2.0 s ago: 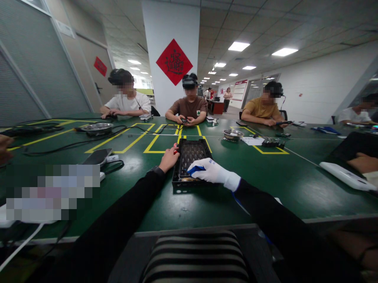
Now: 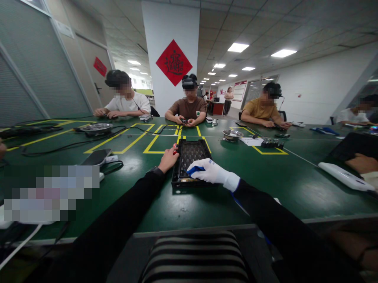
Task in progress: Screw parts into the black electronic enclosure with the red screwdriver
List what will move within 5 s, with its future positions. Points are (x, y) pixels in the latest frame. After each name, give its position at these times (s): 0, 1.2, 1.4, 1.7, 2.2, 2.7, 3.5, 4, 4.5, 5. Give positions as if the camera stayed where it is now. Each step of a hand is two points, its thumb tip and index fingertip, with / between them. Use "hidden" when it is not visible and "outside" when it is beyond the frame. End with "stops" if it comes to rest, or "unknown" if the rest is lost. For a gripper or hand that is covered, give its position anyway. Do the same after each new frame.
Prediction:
left hand: (177, 154)/(178, 149) (176, 154)/(172, 154) (178, 156)/(173, 162) (177, 153)/(173, 161) (179, 150)/(176, 156) (192, 155)/(191, 155) (190, 152)/(189, 155) (190, 152)/(188, 155) (189, 153)/(189, 155) (183, 146)/(183, 151)
right hand: (194, 176)/(188, 172) (216, 143)/(205, 142) (216, 144)/(209, 143) (199, 157)/(197, 155) (192, 158)/(193, 157) (193, 150)/(194, 150) (193, 151)/(192, 153) (194, 151)/(192, 153) (194, 152)/(191, 153) (191, 154)/(188, 155)

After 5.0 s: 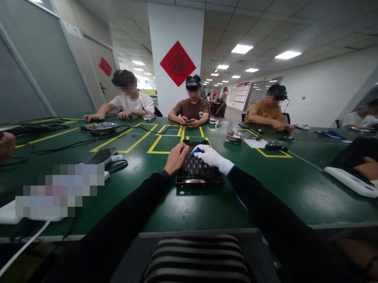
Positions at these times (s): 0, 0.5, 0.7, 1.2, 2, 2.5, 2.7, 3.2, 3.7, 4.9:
red and black screwdriver: (179, 148) (179, 148) (179, 148) (179, 148) (179, 148) (177, 150) (178, 138) (212, 142) (207, 144) (203, 141)
left hand: (188, 147)/(187, 152) (183, 151)/(180, 159) (183, 151)/(181, 159) (184, 152)/(182, 159) (182, 151)/(181, 158) (178, 158)/(175, 161) (175, 148)/(172, 151) (199, 150)/(194, 160) (203, 156)/(193, 167) (203, 171)/(202, 162)
right hand: (195, 155)/(192, 156) (190, 176)/(188, 177) (190, 176)/(188, 176) (188, 177)/(187, 178) (185, 173)/(190, 169) (207, 140)/(206, 147) (212, 144)/(211, 142) (211, 139)/(208, 141) (206, 143)/(199, 143) (201, 150)/(196, 147)

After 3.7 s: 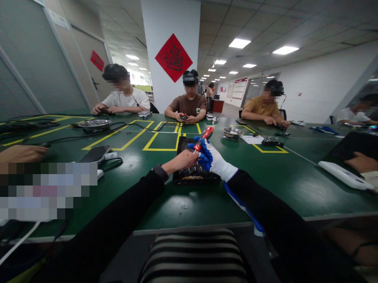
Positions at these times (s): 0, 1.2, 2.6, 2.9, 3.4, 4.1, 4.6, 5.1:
left hand: (199, 152)/(189, 163) (200, 167)/(199, 159) (200, 168)/(196, 166) (201, 167)/(195, 165) (201, 166)/(193, 166) stops
right hand: (202, 139)/(195, 140) (198, 147)/(192, 143) stops

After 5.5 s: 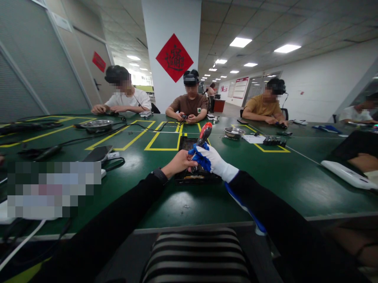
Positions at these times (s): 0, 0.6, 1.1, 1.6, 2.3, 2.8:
red and black screwdriver: (203, 138) (202, 138) (200, 137) (201, 137) (201, 136) (210, 132)
left hand: (199, 165)/(193, 166) (198, 164)/(192, 168) (199, 164)/(196, 167) (199, 163)/(196, 166) (199, 162)/(197, 166) (196, 154)/(194, 153)
right hand: (197, 146)/(196, 147) (196, 147)/(196, 147) (197, 145)/(194, 144) (198, 145)/(195, 143) (199, 144)/(193, 143) (207, 136)/(205, 135)

